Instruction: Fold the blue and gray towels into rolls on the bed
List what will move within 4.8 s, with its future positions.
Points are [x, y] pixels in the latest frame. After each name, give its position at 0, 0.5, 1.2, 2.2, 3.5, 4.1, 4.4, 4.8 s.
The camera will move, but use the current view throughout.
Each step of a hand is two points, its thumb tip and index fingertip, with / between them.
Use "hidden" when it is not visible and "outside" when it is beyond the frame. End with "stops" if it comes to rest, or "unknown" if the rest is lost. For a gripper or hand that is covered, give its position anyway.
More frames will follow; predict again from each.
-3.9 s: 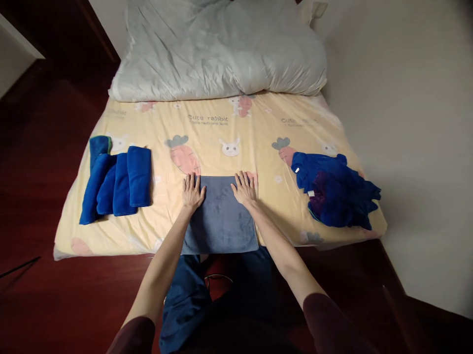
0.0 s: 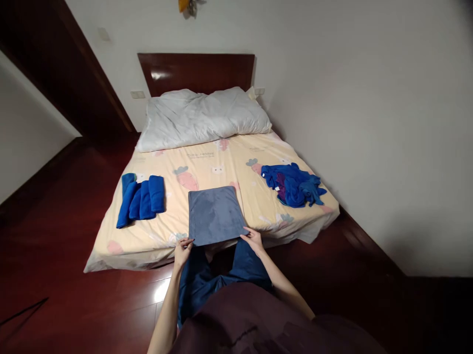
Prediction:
left hand: [193, 241]/[192, 240] [193, 238]/[195, 236] [190, 230]/[191, 235] [190, 229]/[191, 234] [193, 240]/[198, 227] [189, 239]/[196, 230] [189, 238]/[193, 230] [190, 230]/[192, 232]
right hand: [241, 235]/[242, 227] [243, 229]/[237, 224] [239, 219]/[243, 224] unknown

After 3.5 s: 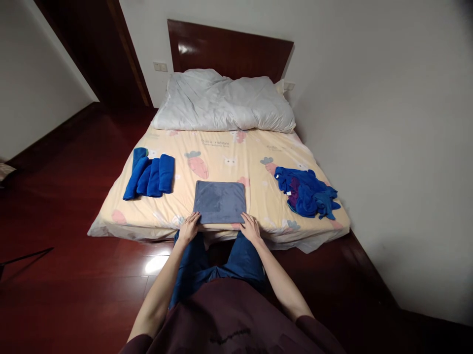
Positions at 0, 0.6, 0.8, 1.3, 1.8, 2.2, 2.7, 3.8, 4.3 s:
gray towel: [220, 203] [220, 205] [221, 207] [221, 207] [222, 206] [221, 206] [221, 206] [221, 213] [221, 212]
left hand: [194, 226]/[202, 215] [191, 225]/[199, 218] [191, 223]/[196, 217] [194, 216]/[194, 218] [193, 215]/[191, 216] [193, 216]/[189, 217] [196, 224]/[201, 212] [190, 229]/[197, 220] [193, 218]/[193, 219]
right hand: [242, 223]/[240, 214] [250, 225]/[243, 218] [249, 224]/[245, 220] [248, 219]/[252, 227] [247, 218]/[249, 226] [248, 219]/[248, 226] [245, 225]/[243, 215] [252, 230]/[243, 222] [247, 220]/[250, 227]

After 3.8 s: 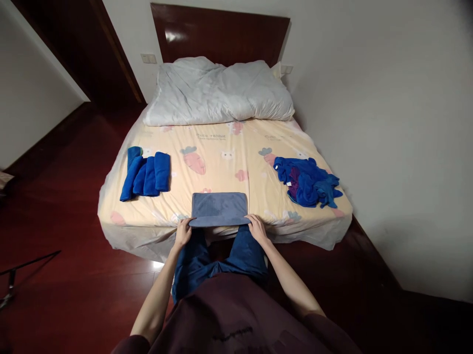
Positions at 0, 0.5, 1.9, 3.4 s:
left hand: [190, 227]/[195, 218] [191, 216]/[192, 216] [197, 221]/[199, 209] [192, 206]/[192, 207]
right hand: [251, 224]/[243, 217] [247, 215]/[250, 221] [244, 220]/[240, 209] [246, 209]/[248, 212]

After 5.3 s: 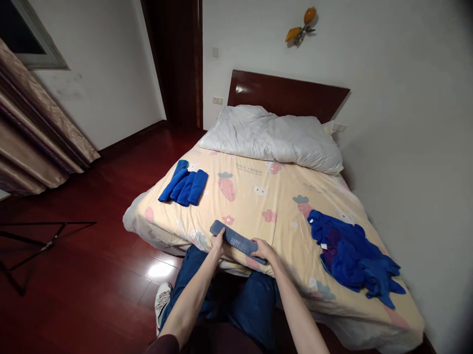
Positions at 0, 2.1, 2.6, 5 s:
gray towel: [238, 242] [182, 182] [189, 185] [188, 190]
long teal-blue towel: [381, 275] [381, 275] [381, 275] [218, 261]
left hand: [224, 227]/[224, 230] [188, 175]/[172, 161] [194, 206]/[201, 200] unknown

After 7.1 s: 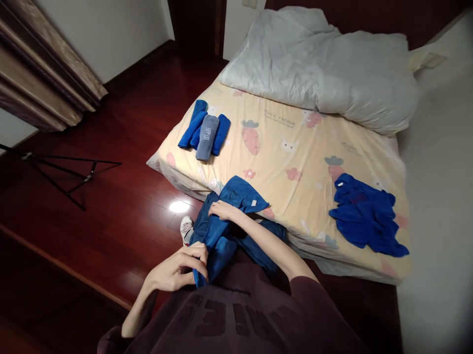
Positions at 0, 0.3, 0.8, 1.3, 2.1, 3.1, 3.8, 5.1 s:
long teal-blue towel: [224, 224] [206, 237] [216, 209] [229, 247] [241, 237] [284, 196] [315, 151] [273, 179]
left hand: [204, 280]/[207, 287] [145, 285]/[159, 286] [149, 216]/[153, 213] [174, 252]/[166, 252] [169, 209]/[173, 206] [189, 150]/[190, 149] [226, 95]/[229, 95] [216, 173]/[219, 173]
right hand: [220, 214]/[209, 217] [232, 205]/[226, 207] [281, 211]/[283, 217] [288, 295]/[289, 300] [328, 288]/[320, 282] [414, 250]/[402, 245] [429, 187]/[420, 184] [325, 220]/[321, 214]

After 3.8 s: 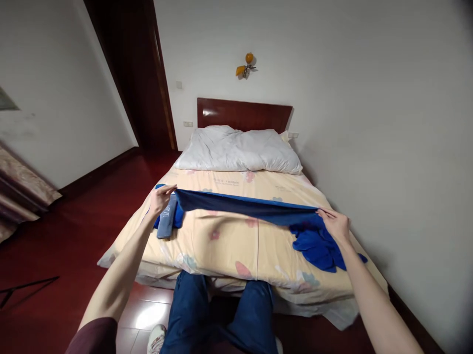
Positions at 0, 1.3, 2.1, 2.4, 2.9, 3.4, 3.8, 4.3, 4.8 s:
long teal-blue towel: [245, 206] [237, 235] [235, 229] [237, 230] [235, 231] [236, 232] [237, 233] [239, 233] [231, 232]
left hand: [174, 188]/[177, 186] [183, 248]/[187, 246] [197, 226]/[197, 218] [234, 239]/[235, 227] [230, 240]/[229, 229] [196, 236]/[190, 226] [194, 237]/[189, 228] [202, 236]/[198, 226] [232, 224]/[232, 215]
right hand: [318, 209]/[317, 208] [293, 259]/[289, 254] [284, 230]/[287, 224] [235, 233]/[236, 224] [236, 237]/[239, 228] [277, 237]/[283, 231] [278, 238]/[286, 234] [274, 235]/[281, 231] [234, 223]/[236, 215]

